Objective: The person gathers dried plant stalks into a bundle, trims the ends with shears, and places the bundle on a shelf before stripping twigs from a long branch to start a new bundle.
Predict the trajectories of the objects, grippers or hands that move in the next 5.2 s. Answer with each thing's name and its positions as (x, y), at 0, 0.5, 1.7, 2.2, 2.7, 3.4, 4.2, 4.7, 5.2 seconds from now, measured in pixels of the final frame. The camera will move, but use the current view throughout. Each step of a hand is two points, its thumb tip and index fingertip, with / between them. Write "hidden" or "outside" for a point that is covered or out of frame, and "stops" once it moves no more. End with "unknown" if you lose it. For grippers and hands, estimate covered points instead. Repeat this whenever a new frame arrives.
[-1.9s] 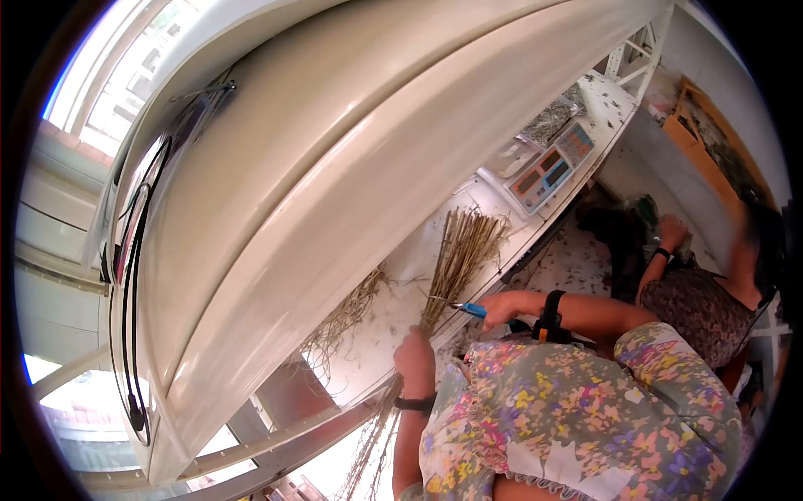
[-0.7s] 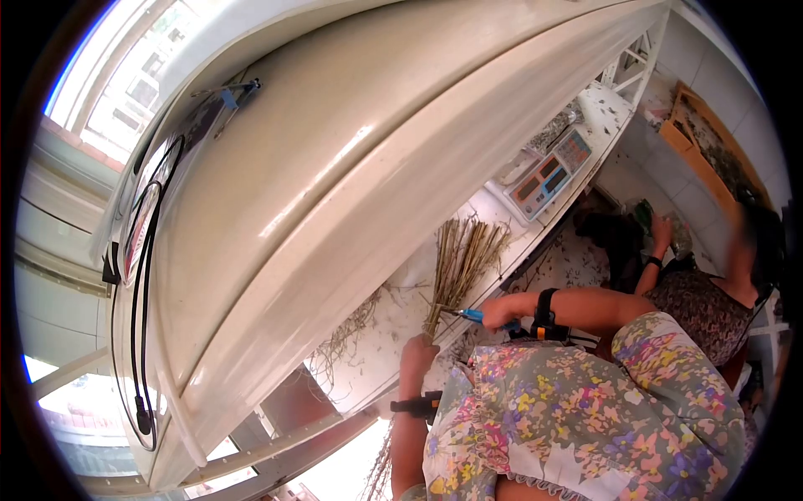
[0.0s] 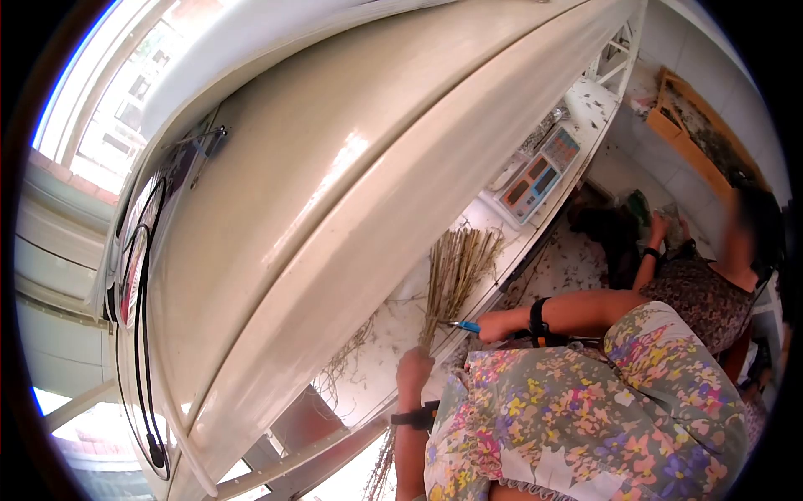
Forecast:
blue-handled shears: (467, 327) (469, 326) (477, 313) (467, 291) (476, 297) (518, 255) (519, 260) (519, 265) (520, 255)
bundle of long dried stalks: (422, 351) (417, 349) (415, 395) (431, 383) (443, 386) (428, 357) (433, 360) (433, 355) (454, 367)
left hand: (431, 360)/(426, 354) (419, 354)/(415, 354) (426, 364)/(421, 366) (440, 349)/(433, 350) (463, 341)/(453, 335) (448, 391)/(382, 371) (448, 369)/(410, 348) (413, 364)/(399, 348) (454, 380)/(445, 373)
right hand: (489, 343)/(496, 337) (486, 335)/(491, 335) (487, 333)/(486, 319) (456, 330)/(457, 316) (463, 324)/(457, 315) (501, 263)/(495, 263) (508, 262)/(505, 266) (502, 269)/(498, 271) (501, 270)/(497, 274)

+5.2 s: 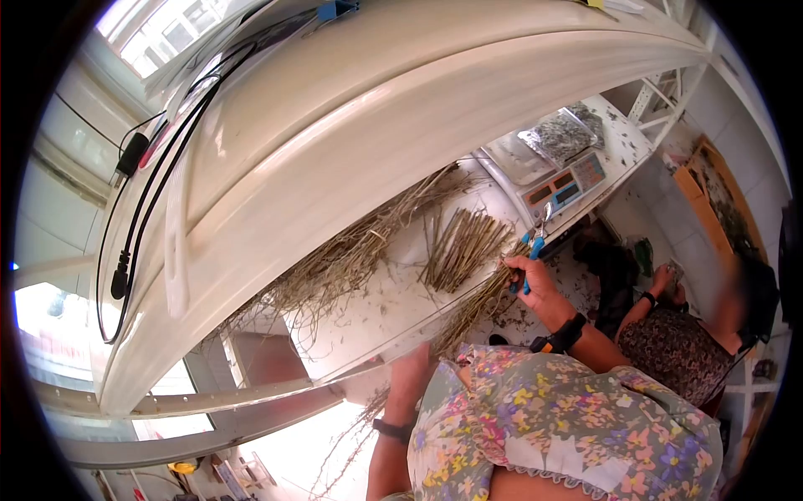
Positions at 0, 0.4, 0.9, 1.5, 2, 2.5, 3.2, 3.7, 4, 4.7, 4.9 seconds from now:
blue-handled shears: (532, 248) (522, 235) (547, 261) (546, 276) (542, 276) (541, 275) (515, 291) (467, 313) stops
bundle of long dried stalks: (439, 342) (443, 332) (416, 304) (419, 295) (423, 292) (419, 295) (419, 295) (414, 295) (417, 296) (420, 302) (419, 304)
left hand: (435, 357)/(428, 346) (436, 348)/(424, 351) (418, 314)/(410, 317) (422, 304)/(412, 309) (427, 301)/(413, 305) (425, 303)/(412, 307) (425, 301)/(415, 302) (419, 300)/(413, 305) (423, 301)/(418, 313) (424, 309)/(420, 323) (421, 310)/(420, 324)
right hand: (510, 257)/(506, 260) (504, 243)/(498, 248) (535, 277)/(534, 278) (534, 296)/(535, 294) (532, 296)/(532, 294) (531, 296)/(530, 294) (512, 317)/(509, 311) (478, 339)/(482, 332) (477, 339)/(473, 327) (479, 339)/(462, 316) (477, 338)/(459, 313)

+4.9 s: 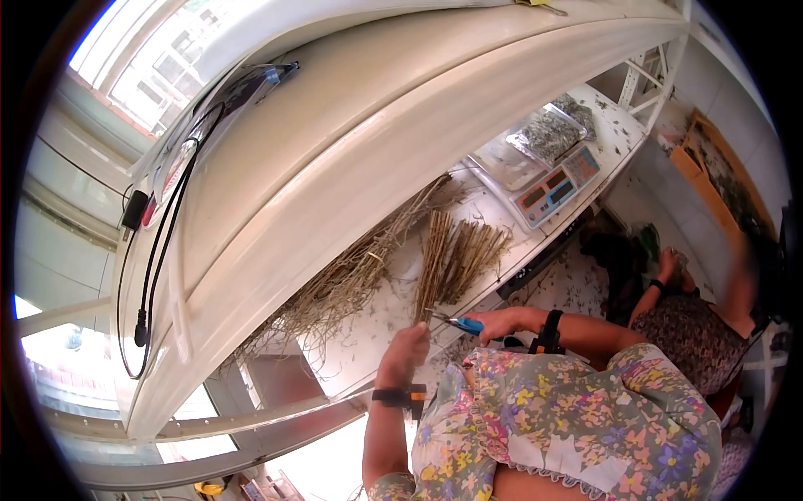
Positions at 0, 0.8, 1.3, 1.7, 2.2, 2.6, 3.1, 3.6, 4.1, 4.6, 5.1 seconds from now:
bundle of long dried stalks: (420, 319) (424, 320) (424, 319) (423, 322) (420, 324) (417, 323) (416, 320) (417, 324) (419, 324) (420, 326) (396, 355)
left hand: (422, 326)/(422, 339) (422, 323)/(435, 341) (425, 320)/(439, 336) (422, 325)/(432, 342) (418, 324)/(425, 342) (415, 321)/(420, 340) (414, 320)/(415, 338) (410, 323)/(413, 341) (417, 323)/(420, 343) (420, 323)/(422, 342) (414, 328)/(411, 345)
right hand: (481, 347)/(463, 323) (483, 345)/(462, 320) (479, 341)/(469, 330) (474, 346)/(477, 337) (469, 348)/(476, 338) (472, 344)/(472, 338) (472, 343)/(474, 339) (476, 349)/(478, 341) (468, 350)/(468, 344) (467, 341)/(471, 336) (476, 348)/(482, 343)

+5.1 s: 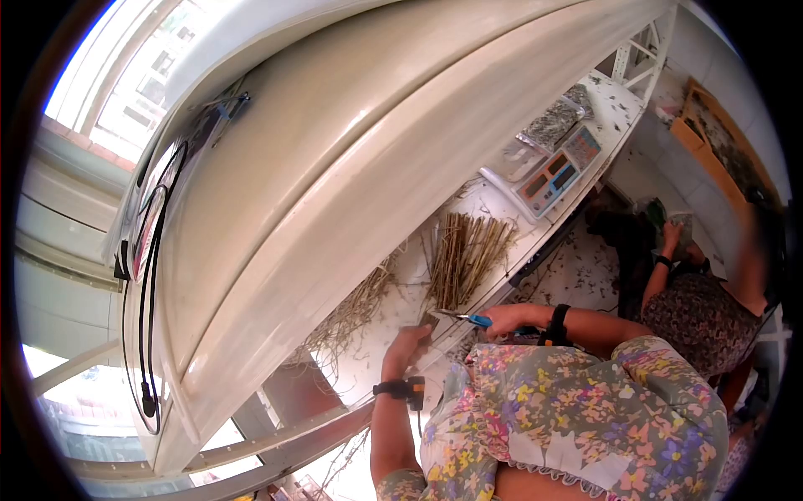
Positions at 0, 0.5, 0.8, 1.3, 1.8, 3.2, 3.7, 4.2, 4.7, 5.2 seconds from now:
blue-handled shears: (476, 319) (470, 325) (478, 329) (510, 328) (512, 314) (465, 327) (464, 322) (458, 322) (464, 320) (467, 308)
bundle of long dried stalks: (412, 353) (410, 353) (409, 353) (411, 351) (409, 350) (403, 365) stops
right hand: (489, 340)/(495, 335) (487, 343)/(487, 338) (500, 344)/(487, 342) (534, 338)/(505, 335) (543, 328)/(514, 322) (478, 346)/(472, 341) (479, 344)/(471, 334) (473, 339)/(469, 331) (476, 339)/(480, 336) (473, 337)/(467, 324)

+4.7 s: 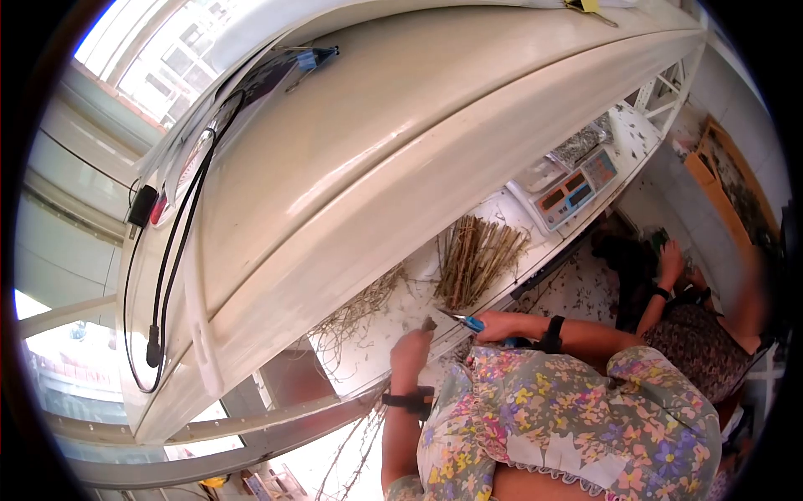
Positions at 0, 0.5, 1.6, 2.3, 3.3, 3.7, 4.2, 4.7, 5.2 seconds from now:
blue-handled shears: (469, 322) (475, 310) (474, 285) (494, 262) (515, 223) (501, 220) (512, 227) (523, 235) (512, 277)
bundle of long dried stalks: (404, 364) (403, 362) (433, 359) (424, 348) (433, 332) (436, 317) (429, 315) (423, 310) (418, 317)
left hand: (432, 335)/(424, 341) (421, 331)/(422, 344) (456, 330)/(453, 327) (439, 335)/(432, 331) (431, 342)/(426, 341) (434, 331)/(429, 332) (431, 321)/(425, 324) (427, 324)/(420, 327) (418, 330)/(415, 333)
right hand: (479, 341)/(482, 339) (478, 339)/(473, 326) (459, 312)/(457, 294) (475, 280)/(474, 262) (497, 237)/(496, 224) (483, 222)/(483, 210) (475, 205)/(479, 199) (511, 250)/(507, 234) (511, 301)/(500, 281)

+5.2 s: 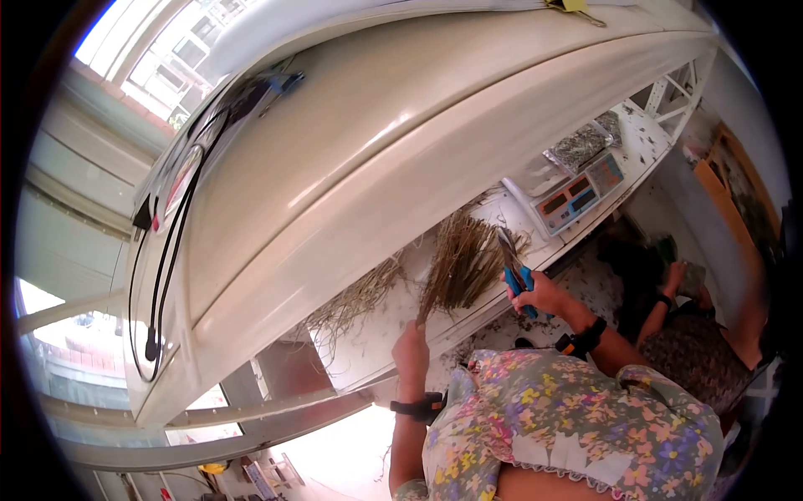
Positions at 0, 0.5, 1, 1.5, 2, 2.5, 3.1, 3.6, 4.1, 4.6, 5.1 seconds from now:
blue-handled shears: (517, 276) (490, 329) (460, 359) (444, 354) (435, 357) (432, 358) (427, 360) (433, 358) (436, 358) (445, 365) (447, 357)
bundle of long dried stalks: (423, 313) (413, 348) (392, 361) (392, 354) (391, 359) (387, 359) (392, 360) (394, 362) (388, 400) (369, 441) (368, 442)
left hand: (422, 326)/(419, 329) (410, 364)/(407, 362) (393, 387)/(393, 387) (396, 363)/(401, 361) (394, 363)/(400, 370) (390, 362)/(394, 371) (394, 360)/(401, 368) (396, 364)/(402, 371) (397, 364)/(400, 370) (392, 382)/(393, 381) (404, 386)/(401, 383)
right hand: (515, 299)/(505, 280) (502, 349)/(479, 329) (470, 368)/(457, 358) (462, 375)/(451, 363) (454, 371)/(442, 365) (452, 374)/(440, 364) (446, 372)/(440, 367) (446, 370)/(440, 363) (449, 370)/(447, 360) (458, 382)/(452, 371) (465, 367)/(455, 362)

